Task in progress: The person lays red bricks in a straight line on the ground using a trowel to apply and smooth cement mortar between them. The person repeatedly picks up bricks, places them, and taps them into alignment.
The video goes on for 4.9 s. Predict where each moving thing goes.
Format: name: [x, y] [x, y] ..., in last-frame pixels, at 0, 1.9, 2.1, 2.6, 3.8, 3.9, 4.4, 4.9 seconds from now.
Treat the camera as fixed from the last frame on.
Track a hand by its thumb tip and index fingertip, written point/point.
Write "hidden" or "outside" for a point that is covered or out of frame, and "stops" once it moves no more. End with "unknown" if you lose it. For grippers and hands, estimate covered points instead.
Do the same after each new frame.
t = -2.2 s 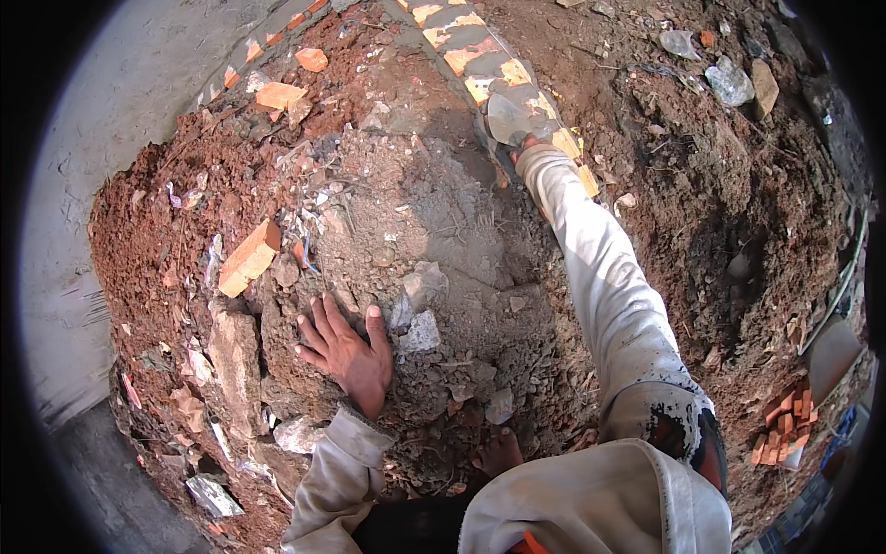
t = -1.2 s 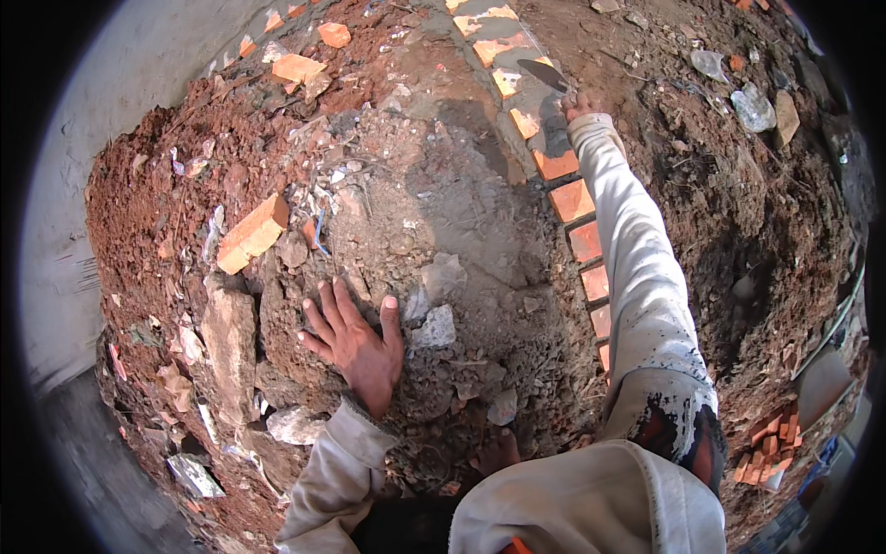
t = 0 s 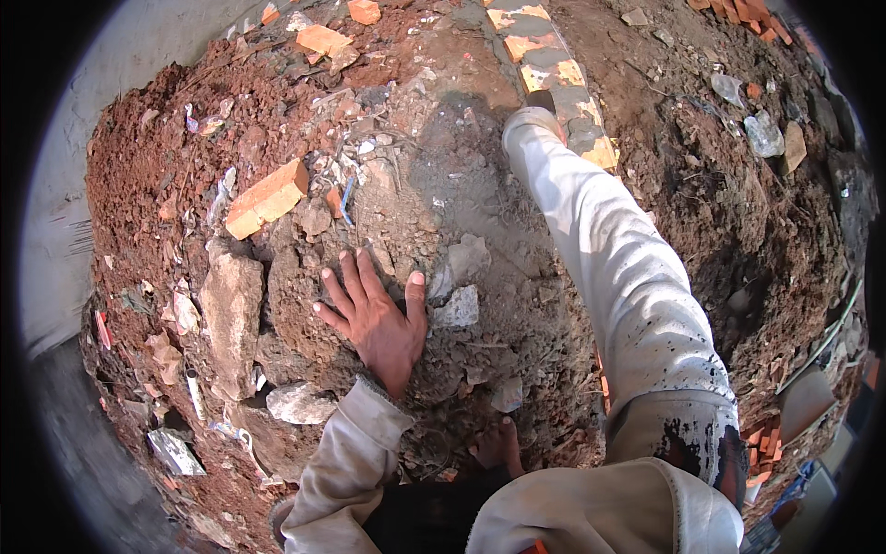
metal masonry trowel: [540, 101] [596, 177] [577, 179] [571, 151] [599, 151] [596, 157] [603, 181] [605, 180]
right hand: [540, 137]/[552, 128] [613, 223]/[622, 210] [610, 221]/[620, 206] [585, 188]/[586, 190] [638, 183]/[644, 179] [638, 182]/[643, 177] [641, 188]/[644, 180] [629, 209]/[631, 199]

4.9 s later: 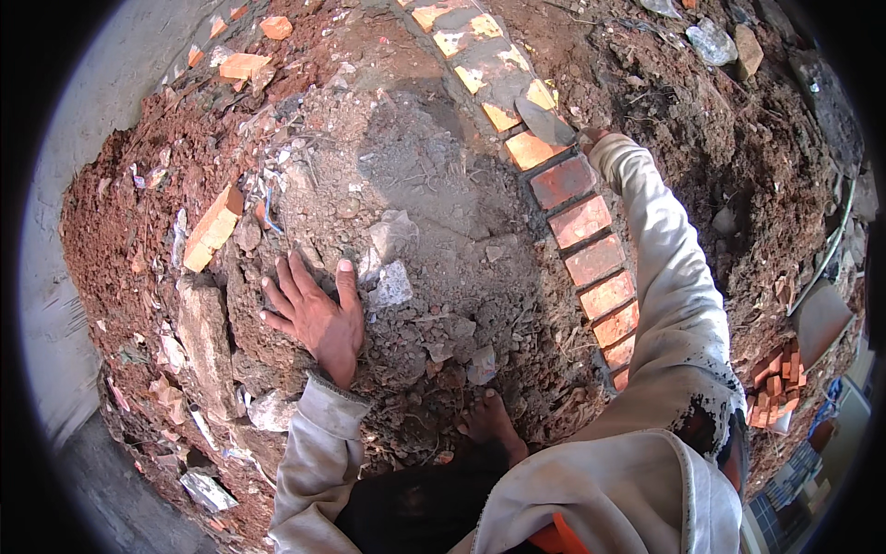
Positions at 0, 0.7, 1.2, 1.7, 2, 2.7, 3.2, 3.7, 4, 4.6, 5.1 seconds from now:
metal masonry trowel: [547, 123] [521, 91] [528, 117] [536, 155] [717, 361] [815, 362] [812, 354] [810, 361] [687, 302] [570, 136] [579, 155]
right hand: [579, 147]/[581, 136] [556, 137]/[552, 112] [526, 154]/[540, 144] [566, 205]/[573, 181] [729, 423]/[741, 406] [802, 398]/[808, 384] [801, 378]/[803, 372] [802, 402]/[800, 396] [718, 336]/[711, 324] [626, 181]/[610, 151] [622, 176]/[614, 160]

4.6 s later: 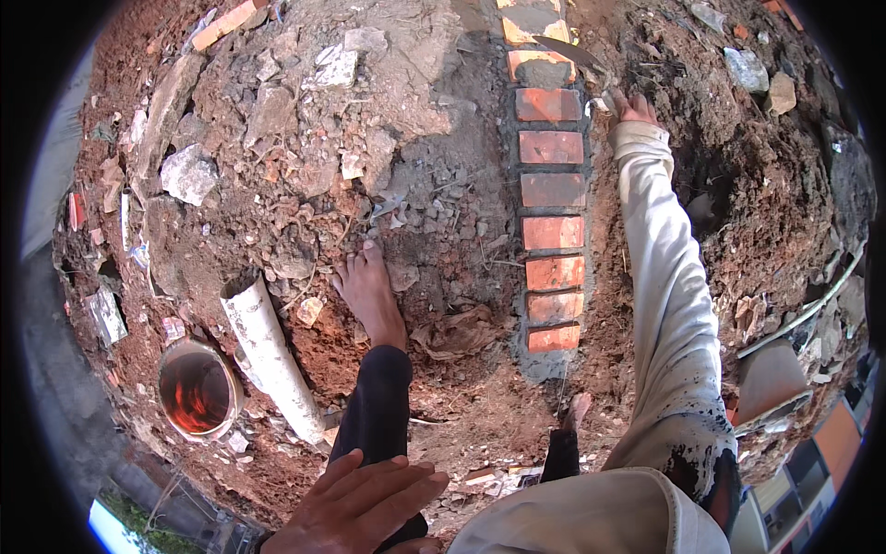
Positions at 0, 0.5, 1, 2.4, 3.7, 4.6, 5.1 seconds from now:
metal masonry trowel: [577, 60] [582, 89] [576, 89] [584, 88] [558, 114] [570, 93] [573, 98]
left hand: [437, 542]/[436, 472] [448, 306]/[449, 282] [449, 300]/[438, 282] [446, 299]/[434, 284] [443, 300]/[433, 285] stops
right hand: [616, 120]/[611, 89] [616, 122]/[614, 109] [608, 122]/[606, 106] [619, 127]/[619, 116] [582, 160]/[582, 141] [581, 125]/[590, 126] [575, 132]/[586, 127]

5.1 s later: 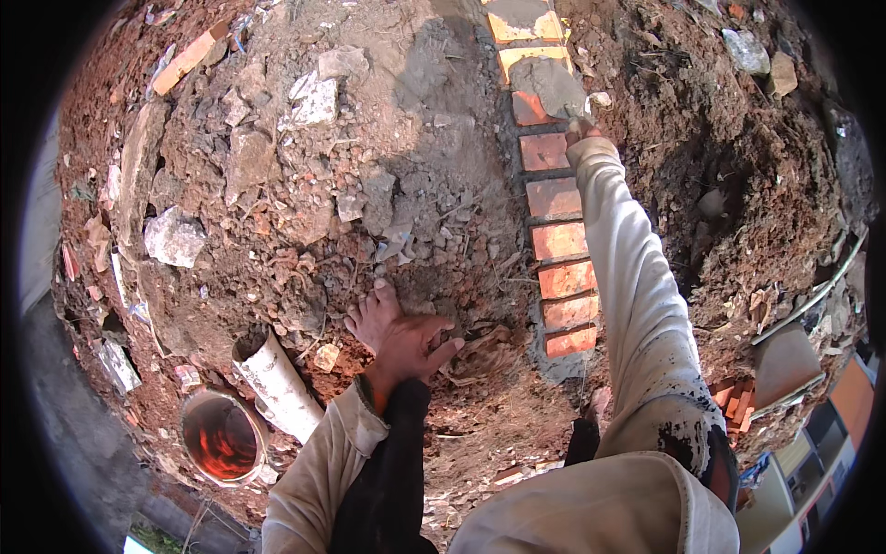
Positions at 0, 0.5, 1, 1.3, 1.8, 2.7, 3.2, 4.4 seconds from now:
metal masonry trowel: [561, 94] [552, 51] [540, 116] [543, 83] [557, 81] [592, 72] [580, 58] [535, 70]
right hand: [566, 131]/[577, 123] [562, 104]/[571, 86] [577, 145]/[575, 127] [573, 108]/[570, 105] [584, 105]/[584, 100] [608, 100]/[611, 93] [584, 87]/[582, 73] [544, 91]/[558, 91]

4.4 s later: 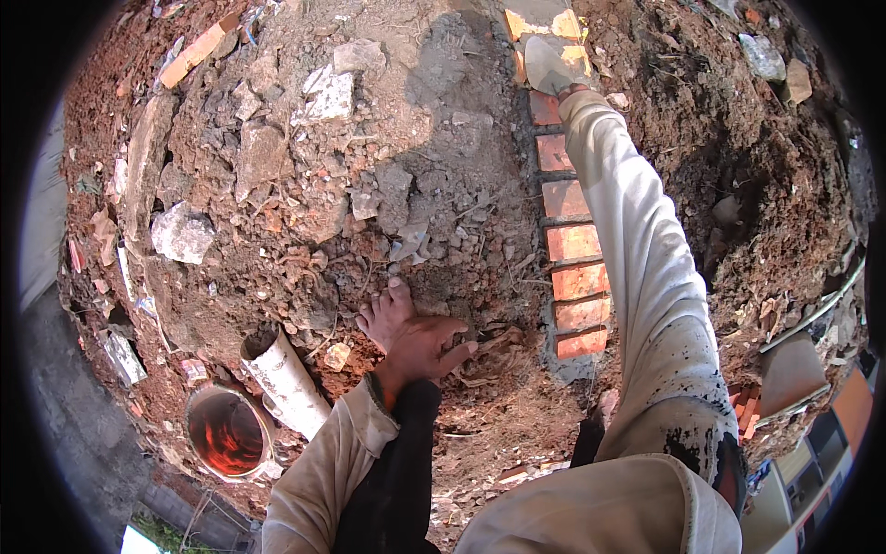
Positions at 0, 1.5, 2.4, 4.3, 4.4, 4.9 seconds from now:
metal masonry trowel: [547, 68] [588, 70] [573, 61] [756, 394] [768, 407] [778, 419]
left hand: [474, 346]/[464, 328] [471, 346]/[460, 329] [478, 345]/[470, 326] [467, 478]/[457, 461] [517, 492]/[513, 478] [559, 457]/[545, 438]
right hand: [555, 89]/[570, 90] [599, 109]/[611, 100] [574, 90]/[578, 94] [757, 406]/[756, 398] [762, 423]/[760, 416] [776, 451]/[772, 447]

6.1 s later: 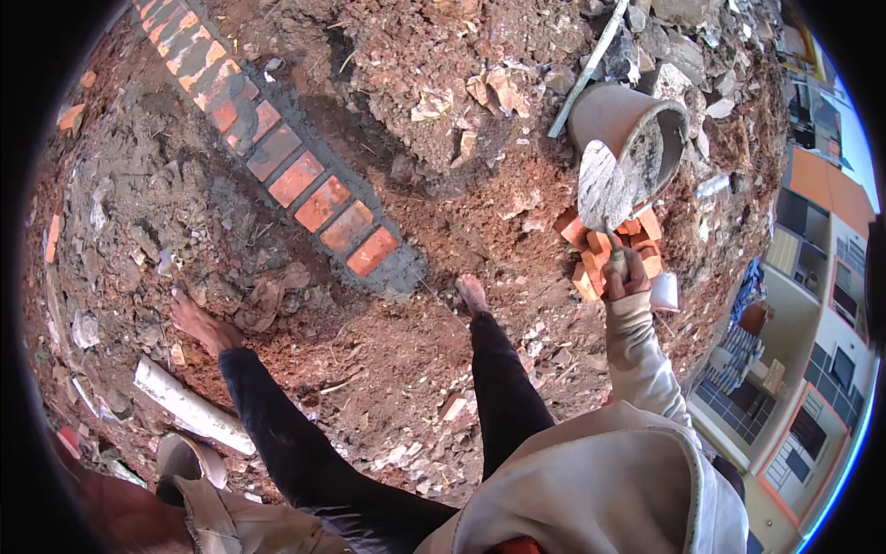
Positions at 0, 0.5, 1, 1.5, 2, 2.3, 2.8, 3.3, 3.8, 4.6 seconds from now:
metal masonry trowel: [604, 191] [622, 177] [641, 200] [625, 177] [277, 152] [302, 155] [284, 127] [261, 106] [257, 100] [263, 111]
right hand: [610, 264]/[613, 255] [624, 188]/[620, 185] [652, 219]/[652, 212] [618, 248]/[620, 239] [307, 168]/[303, 175] [345, 175]/[346, 163] [328, 117]/[316, 107] [305, 100]/[289, 93] [300, 90]/[284, 84] [315, 111]/[297, 102]

